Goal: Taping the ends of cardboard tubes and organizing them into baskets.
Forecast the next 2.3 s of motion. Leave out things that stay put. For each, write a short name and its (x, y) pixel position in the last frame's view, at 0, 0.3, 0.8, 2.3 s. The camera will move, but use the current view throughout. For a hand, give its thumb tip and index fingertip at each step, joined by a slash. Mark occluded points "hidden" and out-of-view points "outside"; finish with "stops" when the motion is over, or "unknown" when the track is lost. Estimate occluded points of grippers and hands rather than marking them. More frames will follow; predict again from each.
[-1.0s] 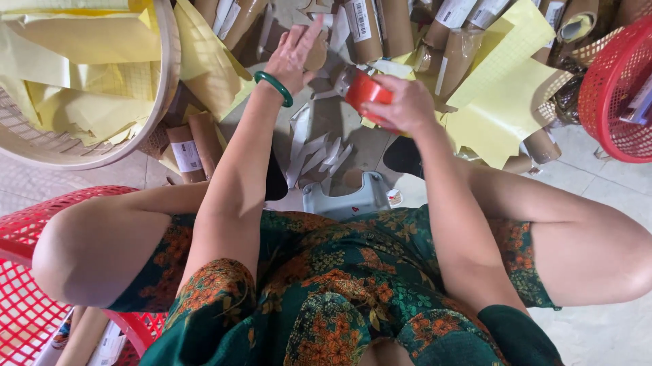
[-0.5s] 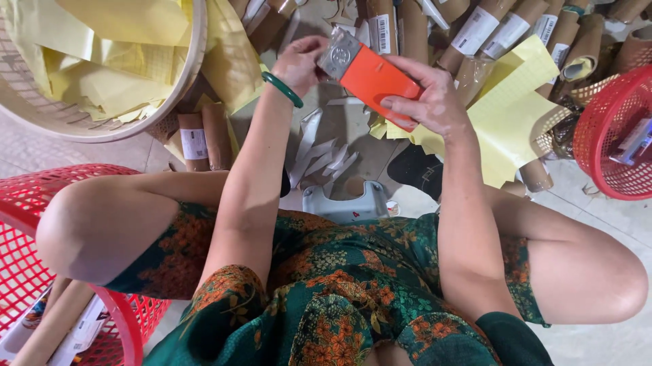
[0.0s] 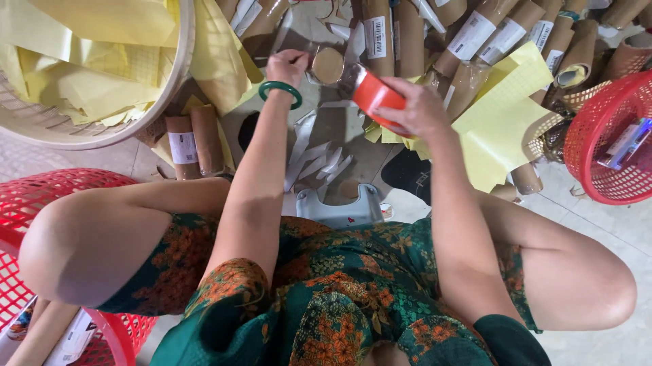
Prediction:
orange tape dispenser: (377, 99) (365, 95) (359, 113) (362, 130)
cardboard tube with white label: (327, 67) (310, 52) (318, 77) hidden
left hand: (304, 52)/(303, 48) (331, 57)/(323, 39) (320, 47)/(305, 30) outside
right hand: (373, 115)/(383, 81) (363, 111)/(372, 79) (350, 126)/(361, 98) (444, 67)/(421, 77)

